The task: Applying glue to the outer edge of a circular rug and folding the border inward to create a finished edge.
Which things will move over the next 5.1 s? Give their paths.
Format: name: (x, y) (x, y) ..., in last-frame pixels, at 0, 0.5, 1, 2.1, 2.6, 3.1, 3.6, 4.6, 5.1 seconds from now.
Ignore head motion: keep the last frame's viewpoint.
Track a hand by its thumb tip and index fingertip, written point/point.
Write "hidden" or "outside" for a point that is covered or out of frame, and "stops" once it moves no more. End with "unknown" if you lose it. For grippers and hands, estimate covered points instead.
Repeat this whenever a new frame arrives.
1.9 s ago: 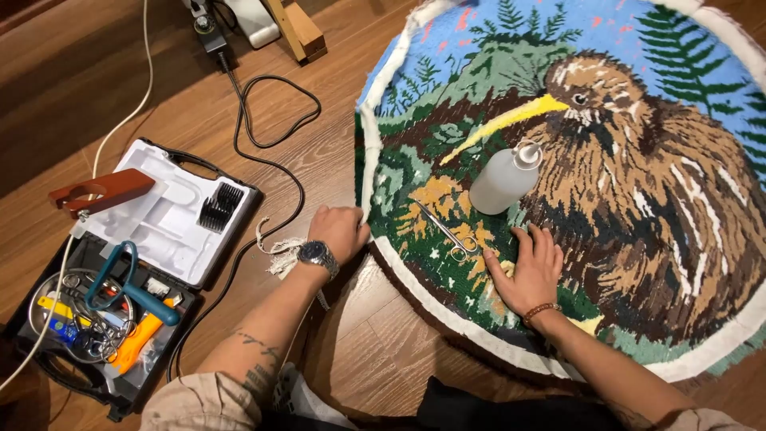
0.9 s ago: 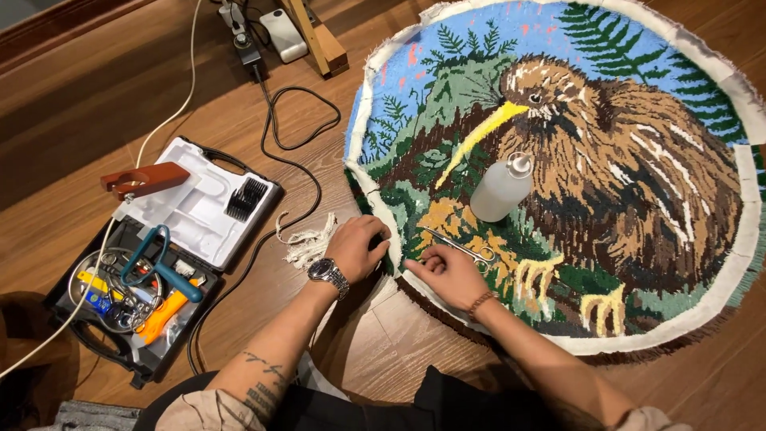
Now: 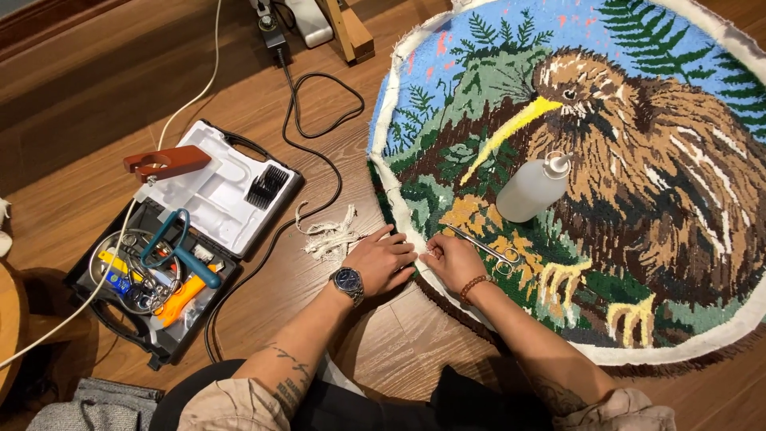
small metal scissors: (486, 249) (486, 249) (486, 249) (480, 244) (479, 247) (479, 289) (458, 294) (453, 293) (452, 290)
left hand: (413, 268)/(412, 258) (404, 250)/(397, 224) (402, 245)/(398, 227) (421, 261)/(396, 226) (421, 259)/(395, 224) (431, 275)/(421, 266) (433, 271)/(428, 272) stops
right hand: (427, 261)/(431, 254) (425, 264)/(433, 256) (428, 264)/(434, 254) (502, 264)/(501, 250) (503, 270)/(503, 260) (483, 300)/(486, 313) (457, 299)/(466, 317) (455, 304)/(462, 311) (448, 292)/(458, 309)

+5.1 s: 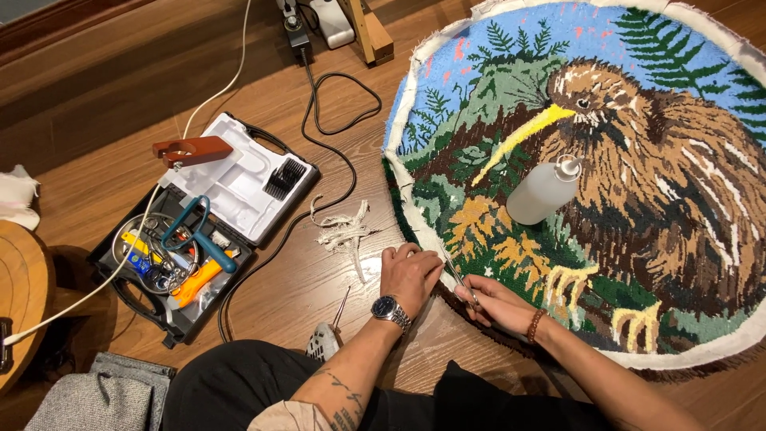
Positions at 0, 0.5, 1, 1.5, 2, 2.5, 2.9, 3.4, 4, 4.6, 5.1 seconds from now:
small metal scissors: (462, 285) (459, 283) (462, 282) (459, 278) (458, 282) (453, 264) (456, 273) (455, 261) (455, 264) (452, 258) (452, 252)
left hand: (442, 266)/(442, 266) (444, 266)/(443, 267) (423, 246)/(421, 236) (421, 243)/(410, 219) (419, 242)/(404, 214) (420, 237)/(405, 209) (416, 235)/(403, 205) (420, 230)/(402, 202) (422, 233)/(400, 199) stops
right hand: (458, 287)/(467, 305) (456, 288)/(464, 300) (459, 284)/(466, 301) (453, 279)/(460, 295) (455, 289)/(462, 294) (451, 269)/(458, 288) (452, 275)/(458, 287) (452, 266)/(458, 283) (454, 273)/(461, 282) (450, 265)/(457, 276) (446, 256)/(452, 269)

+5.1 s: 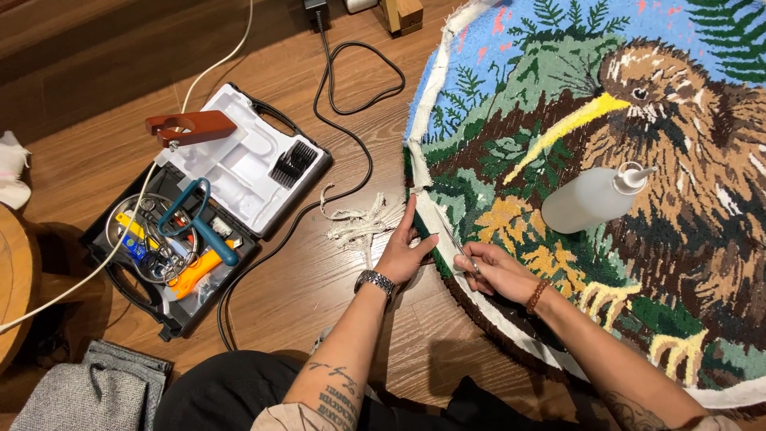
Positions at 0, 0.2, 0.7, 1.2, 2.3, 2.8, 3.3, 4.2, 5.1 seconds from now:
small metal scissors: (464, 254) (462, 253) (459, 247) (456, 246) (448, 229) (450, 233) (447, 225) (445, 224) (443, 217)
left hand: (437, 234)/(413, 192) (436, 233)/(414, 189) (426, 221)/(409, 185) (420, 216)/(405, 176) (419, 218)/(401, 176) (417, 212)/(404, 180) (415, 210)/(415, 183) (413, 203)/(407, 172) (410, 181)/(412, 177)
right hand: (458, 259)/(463, 272) (457, 259)/(464, 272) (456, 253)/(462, 266) (452, 255)/(459, 262) (446, 240)/(452, 250) (449, 244)/(455, 249) (447, 233)/(452, 246) (444, 235)/(447, 244) (443, 229)/(446, 235)

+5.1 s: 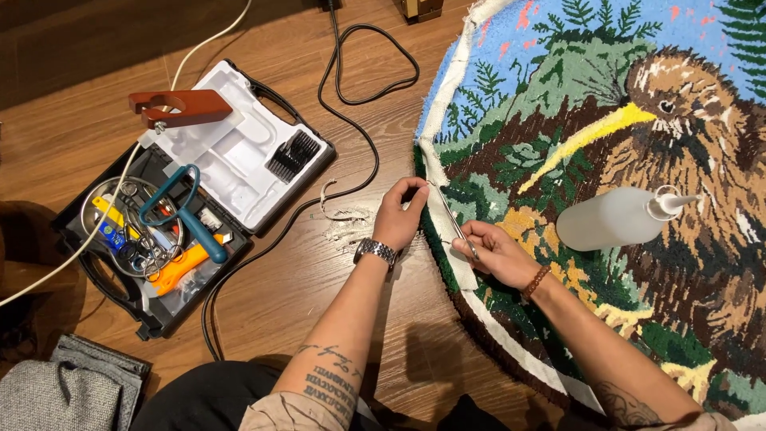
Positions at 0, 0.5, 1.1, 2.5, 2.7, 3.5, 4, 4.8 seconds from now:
small metal scissors: (458, 230) (460, 233) (460, 233) (484, 234) (495, 213) hidden hidden (501, 208)
white fabric offcut strip: hidden hidden hidden hidden hidden (466, 172) (357, 176) (375, 187)
left hand: (425, 189)/(427, 185) (425, 186)/(428, 187) (430, 187)/(433, 190) (424, 196)/(426, 173) (414, 200)/(424, 174) (425, 198)/(413, 189) (417, 216)/(421, 210) (358, 190)/(369, 177)
right hand: (458, 243)/(460, 249) (458, 245)/(463, 248) (456, 246)/(460, 246) (479, 254)/(479, 245) (493, 244)/(502, 228) (470, 182)/(471, 179) (429, 178)/(429, 165) (459, 242)/(461, 229)

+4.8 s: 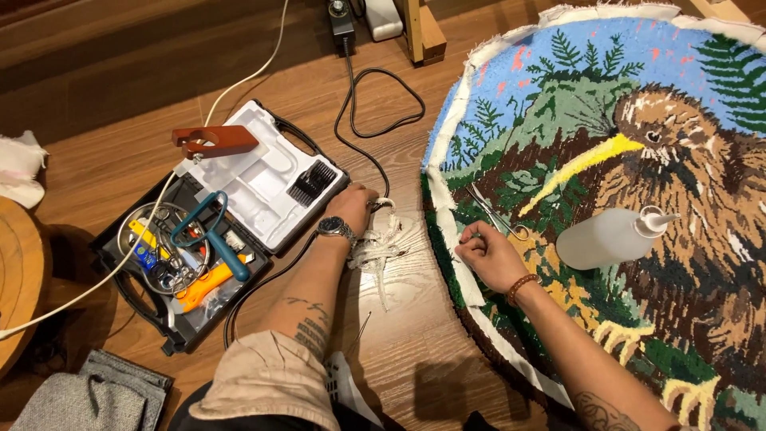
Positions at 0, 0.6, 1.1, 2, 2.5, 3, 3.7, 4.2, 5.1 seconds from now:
white fabric offcut strip: (383, 204) (375, 230) hidden hidden hidden hidden hidden hidden hidden
left hand: (367, 206)/(377, 194) (370, 229)/(365, 228) (456, 258)/(453, 244) (465, 280)/(444, 235) (464, 279)/(443, 234) (466, 288)/(443, 233) (459, 282)/(439, 231) (454, 269)/(443, 228) (450, 317)/(457, 270)
right hand: (461, 253)/(463, 242) (461, 255)/(457, 244) (458, 260)/(451, 251) (469, 293)/(474, 278) (473, 297)/(471, 283) (473, 296)/(474, 287) (457, 335)/(463, 298) (449, 335)/(462, 293) (460, 328)/(465, 291)

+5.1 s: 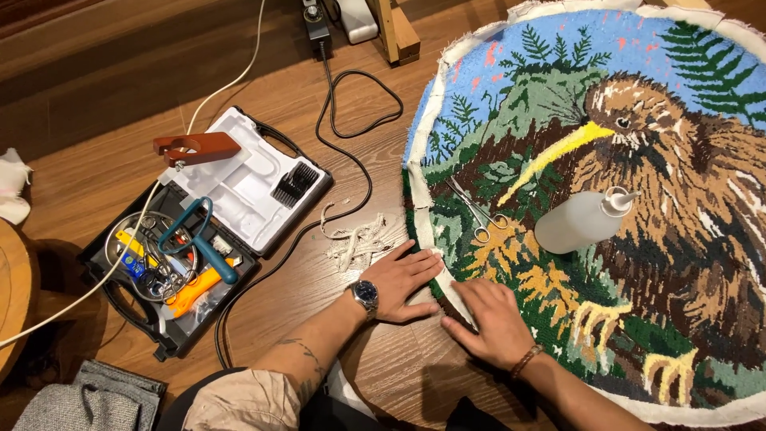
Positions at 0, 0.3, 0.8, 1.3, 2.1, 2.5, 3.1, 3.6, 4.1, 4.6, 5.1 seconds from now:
small metal scissors: (480, 214) (480, 214) (472, 203) (470, 205) (492, 312) (487, 318) (486, 318) (490, 321) (489, 324) stops
left hand: (436, 308)/(441, 261) (451, 281)/(441, 266) (453, 279)/(442, 257) (455, 282)/(447, 257) (445, 284)/(440, 285) (450, 287)/(441, 281) (450, 288)/(440, 280) (453, 293)/(441, 279) (451, 290)/(441, 281) stops
right hand: (446, 319)/(450, 282) (476, 311)/(466, 283) (481, 225)/(486, 214) (485, 226)/(489, 216) (500, 330)/(504, 348) (491, 332)/(500, 350) (492, 334)/(499, 349) (493, 335)/(499, 349) (491, 341)/(499, 349) (490, 345)/(511, 343) (494, 346)/(506, 336)

